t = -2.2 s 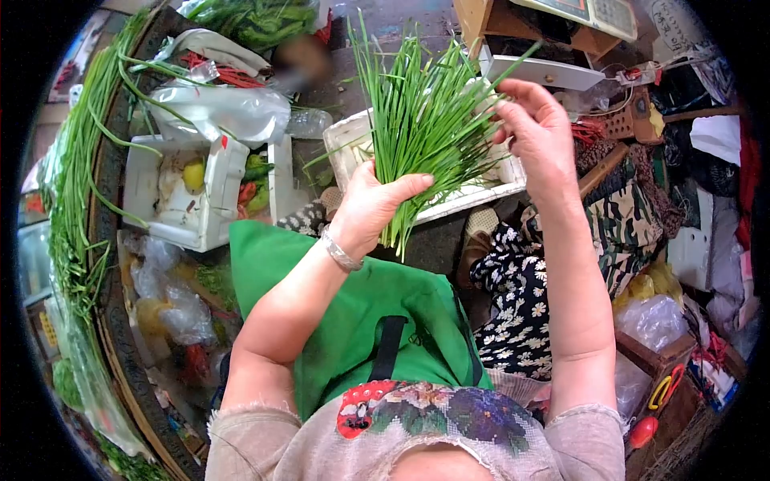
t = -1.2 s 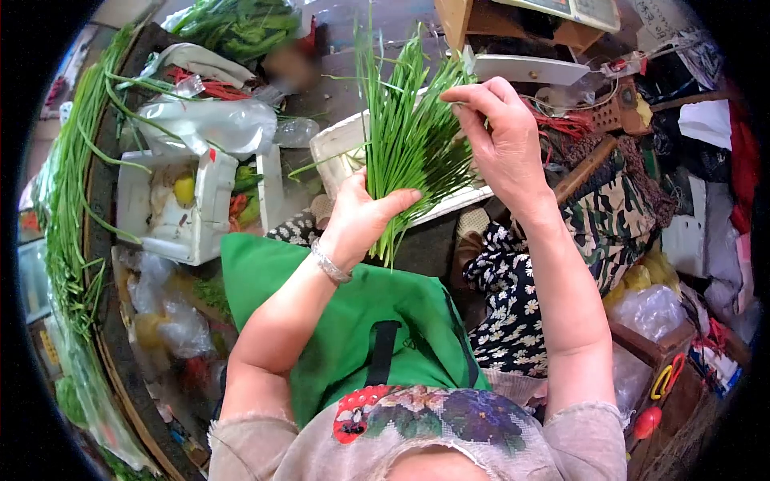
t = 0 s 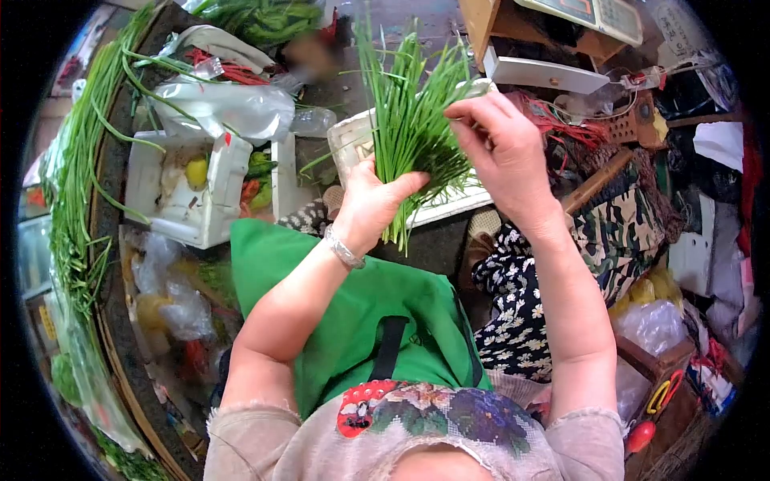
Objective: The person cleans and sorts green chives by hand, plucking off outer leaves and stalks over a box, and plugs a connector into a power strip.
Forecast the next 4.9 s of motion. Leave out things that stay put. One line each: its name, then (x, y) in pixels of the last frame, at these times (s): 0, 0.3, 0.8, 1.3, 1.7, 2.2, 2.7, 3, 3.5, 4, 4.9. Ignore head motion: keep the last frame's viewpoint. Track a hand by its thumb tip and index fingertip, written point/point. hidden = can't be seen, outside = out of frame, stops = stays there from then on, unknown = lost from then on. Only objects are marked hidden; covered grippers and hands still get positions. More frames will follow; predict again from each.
bunch of green chives: (407, 125) (429, 123) (425, 128) (420, 133) (424, 126) (416, 129) (421, 131) (440, 127) (439, 134) (439, 140) (430, 133)
left hand: (424, 177)/(419, 154) (444, 195)/(443, 172) (438, 181)/(438, 161) (435, 181)/(432, 159) (437, 183)/(434, 162) (427, 175)/(425, 153) (429, 183)/(427, 161) (440, 194)/(431, 176) (442, 195)/(439, 171) (438, 196)/(435, 173) (435, 188)/(432, 167)
right hand: (460, 129)/(457, 116) (436, 150)/(440, 133) (447, 153)/(453, 146) (472, 128)/(477, 120) (426, 164)/(426, 149) (475, 133)/(476, 123) (464, 141)/(459, 124) (439, 157)/(441, 151) (449, 133)/(455, 129) (465, 115)/(472, 114) (469, 113)/(471, 118)

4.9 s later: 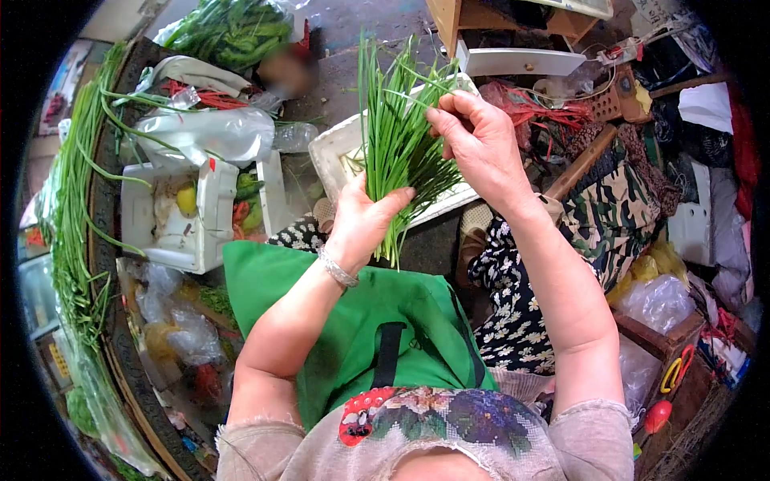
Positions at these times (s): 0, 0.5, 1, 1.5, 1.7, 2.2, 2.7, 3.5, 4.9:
bunch of green chives: (399, 137) (392, 142) (400, 137) (398, 133) (397, 133) (393, 132) (367, 131) (343, 130) (425, 117)
left hand: (411, 191)/(406, 171) (399, 189)/(397, 165) (404, 191)/(402, 168) (404, 187)/(404, 162) (400, 189)/(400, 164) (396, 187)/(396, 162) (378, 172)/(378, 158) (358, 158)/(358, 149) (437, 205)/(430, 166)
right hand: (434, 112)/(437, 117) (486, 77)/(485, 84) (438, 117)/(445, 111) (455, 115)/(460, 110) (470, 105)/(474, 104) (480, 84)/(481, 91) (445, 111)/(446, 92) (418, 153)/(447, 158) (395, 156)/(393, 134)

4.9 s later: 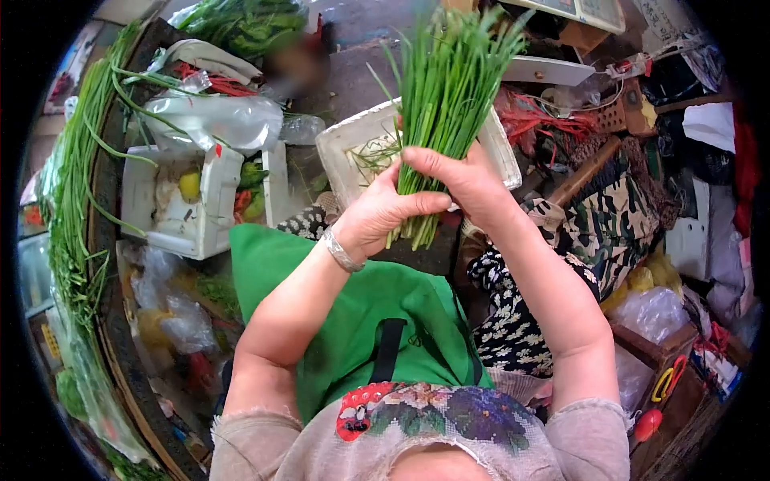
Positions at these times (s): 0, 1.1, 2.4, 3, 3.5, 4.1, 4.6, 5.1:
bunch of green chives: (440, 115) (399, 114) (389, 113) (396, 119) (388, 118) (365, 114) (387, 123) (391, 119)
left hand: (447, 201)/(441, 163) (420, 177)/(426, 161) (416, 171)/(412, 156) (425, 179)/(417, 160) (407, 158)/(409, 153) (400, 158)/(394, 152) (419, 183)/(411, 166) (420, 171)/(418, 158)
right hand: (410, 151)/(407, 130) (429, 148)/(416, 129) (434, 143)/(435, 133) (431, 141)/(440, 152) (432, 137)/(438, 147) (456, 109)/(464, 128) (423, 133)/(427, 110) (438, 131)/(443, 122)

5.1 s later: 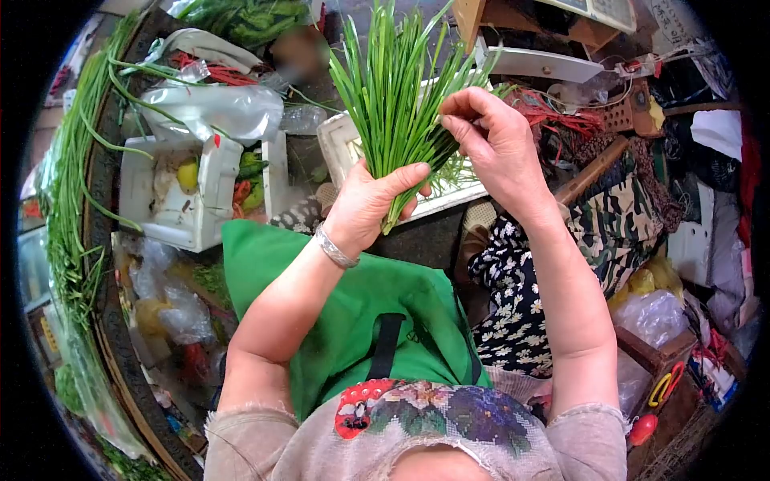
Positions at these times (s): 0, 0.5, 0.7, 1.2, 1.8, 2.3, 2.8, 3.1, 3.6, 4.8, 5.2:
bunch of green chives: (395, 111) (390, 111) (393, 111) (394, 110) (399, 115) (406, 113) (397, 115) (392, 114) (414, 124) (403, 122) (413, 116)
left hand: (424, 166)/(422, 152) (417, 161)/(416, 152) (417, 162)/(418, 153) (423, 167)/(418, 155) (429, 175)/(423, 160) (426, 165)/(425, 160) (418, 159)/(419, 156) (421, 163)/(419, 161) (434, 190)/(436, 177) (423, 174)/(420, 168) (427, 177)/(429, 172)
right hand: (444, 125)/(449, 115) (439, 143)/(442, 134) (439, 144)/(447, 138) (465, 115)/(473, 112) (433, 124)/(435, 116) (435, 119)/(435, 122) (429, 132)/(438, 125) (417, 154)/(423, 145) (444, 148)/(445, 150) (429, 156)/(432, 148) (438, 134)/(440, 137)

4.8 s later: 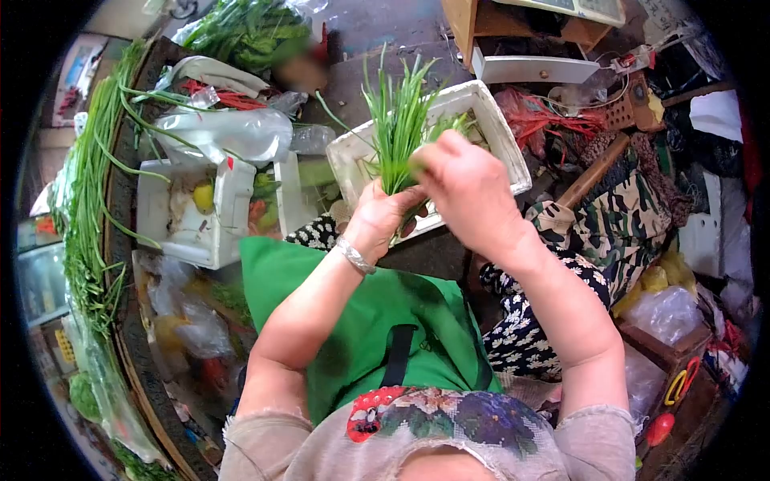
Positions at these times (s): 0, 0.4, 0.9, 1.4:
bunch of green chives: (402, 139) (411, 133) (401, 130) (377, 123)
left hand: (424, 188)/(421, 183) (428, 190)/(429, 186) (409, 172)/(412, 172) (401, 172)/(395, 165)
right hand: (425, 171)/(427, 163) (431, 150)/(433, 152) (449, 143)/(442, 145) (456, 130)/(460, 124)

